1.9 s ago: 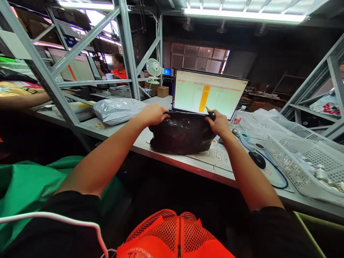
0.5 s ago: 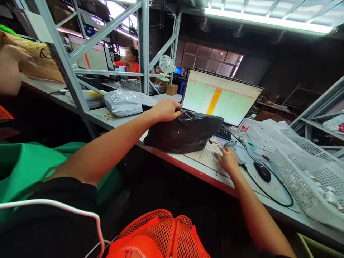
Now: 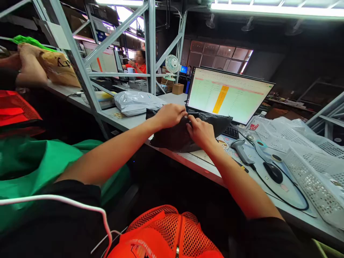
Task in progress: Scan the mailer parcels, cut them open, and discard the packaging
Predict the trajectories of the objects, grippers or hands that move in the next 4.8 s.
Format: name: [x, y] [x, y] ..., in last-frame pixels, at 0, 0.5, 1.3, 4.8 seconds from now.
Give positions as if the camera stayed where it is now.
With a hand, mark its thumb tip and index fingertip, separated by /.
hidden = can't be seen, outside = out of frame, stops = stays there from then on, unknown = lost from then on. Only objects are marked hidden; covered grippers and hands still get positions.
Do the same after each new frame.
left hand: [185, 113]/[183, 115] [178, 115]/[172, 114] [193, 150]/[194, 140] [184, 131]/[179, 128]
right hand: [187, 125]/[188, 117] [198, 147]/[203, 148] [205, 157]/[205, 156] unknown

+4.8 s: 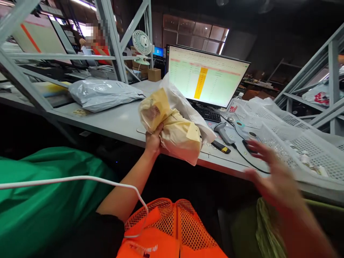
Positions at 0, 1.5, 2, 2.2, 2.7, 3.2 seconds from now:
gray barcode scanner: [224, 133] [224, 133] [221, 127] [216, 120] [215, 114] [220, 115]
yellow and white packet: [167, 109] [173, 139] [173, 141] [174, 140] [174, 142] [127, 104]
yellow and white packet: [183, 140] hidden hidden hidden hidden [172, 139]
left hand: [164, 123]/[158, 119] [202, 146]/[199, 134] [203, 147]/[199, 136] [202, 148]/[199, 136] [196, 138]/[194, 137] [146, 103]/[143, 103]

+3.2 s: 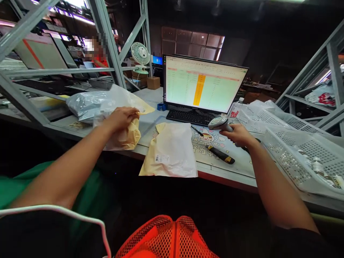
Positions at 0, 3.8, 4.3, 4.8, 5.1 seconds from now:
gray barcode scanner: [221, 124] [235, 143] stops

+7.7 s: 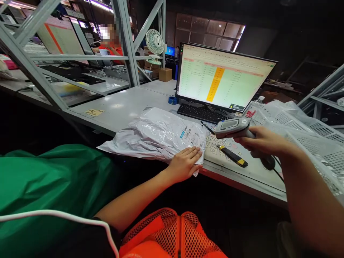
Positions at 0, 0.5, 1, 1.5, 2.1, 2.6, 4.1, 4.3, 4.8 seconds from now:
black and yellow utility knife: [232, 156] [232, 156] [232, 156] [232, 156] [232, 156] [232, 156] hidden hidden [173, 102]
gray barcode scanner: [236, 129] [231, 130] [238, 134] [240, 138] [242, 145] stops
white plastic mailer: [159, 136] [159, 137] [156, 145] [154, 148] [160, 144] [159, 139] [188, 89] [184, 95] [187, 92]
left hand: [202, 166]/[203, 153] [193, 164]/[194, 146] [167, 145]/[165, 130] [166, 144]/[165, 129] [166, 144]/[164, 130] [166, 143]/[163, 131] [136, 86]/[137, 97] [126, 97]/[131, 114] [133, 115]/[140, 129]
right hand: [233, 140]/[238, 142] [228, 137]/[231, 138] [236, 130]/[240, 129] [223, 125]/[223, 123] [216, 125]/[216, 122] [215, 129]/[219, 121] unknown

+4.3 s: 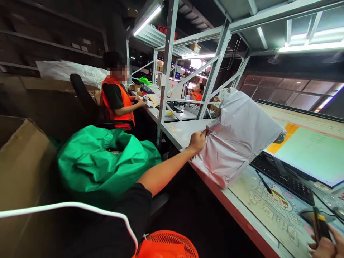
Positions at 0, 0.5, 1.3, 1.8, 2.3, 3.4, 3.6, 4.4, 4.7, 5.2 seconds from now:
black and yellow utility knife: hidden [246, 140] [252, 155] [234, 122] [231, 154] [294, 222] [305, 234] stops
white plastic mailer: [239, 136] [242, 134] [220, 135] [226, 135] [223, 135] [215, 162] [213, 163] [211, 162] stops
left hand: [206, 127]/[204, 137] [211, 139]/[207, 148] [199, 138]/[196, 150] [205, 142]/[201, 152] [203, 139]/[198, 151] [225, 164]/[226, 159] [225, 167]/[224, 164] [214, 175]/[211, 169] [213, 178]/[210, 177] [216, 184]/[215, 184]

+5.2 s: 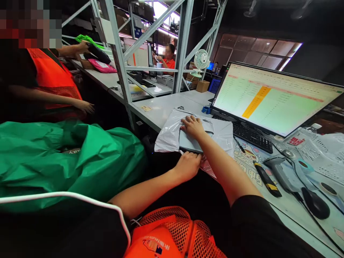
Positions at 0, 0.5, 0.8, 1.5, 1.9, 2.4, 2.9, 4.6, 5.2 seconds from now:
white plastic mailer: [193, 138] [194, 139] [192, 143] [191, 139] [190, 136] [187, 136] [189, 130] [201, 160] [201, 161]
light blue flat box: [191, 140] [191, 140] [191, 140] [191, 140] [191, 140] [191, 140] [194, 140] hidden [165, 117]
left hand: [200, 160]/[199, 160] [190, 176]/[193, 171] [196, 162]/[193, 160] [226, 151]/[221, 152] [218, 183]/[213, 184] [194, 183]/[192, 185] [191, 158]/[201, 148] unknown
right hand: [181, 128]/[182, 121] [181, 120]/[182, 115] [196, 125]/[199, 116] [215, 131]/[219, 124] [218, 128]/[220, 123] [220, 128]/[221, 127] [220, 131]/[221, 134] [247, 149]/[246, 155] [250, 150]/[246, 157]

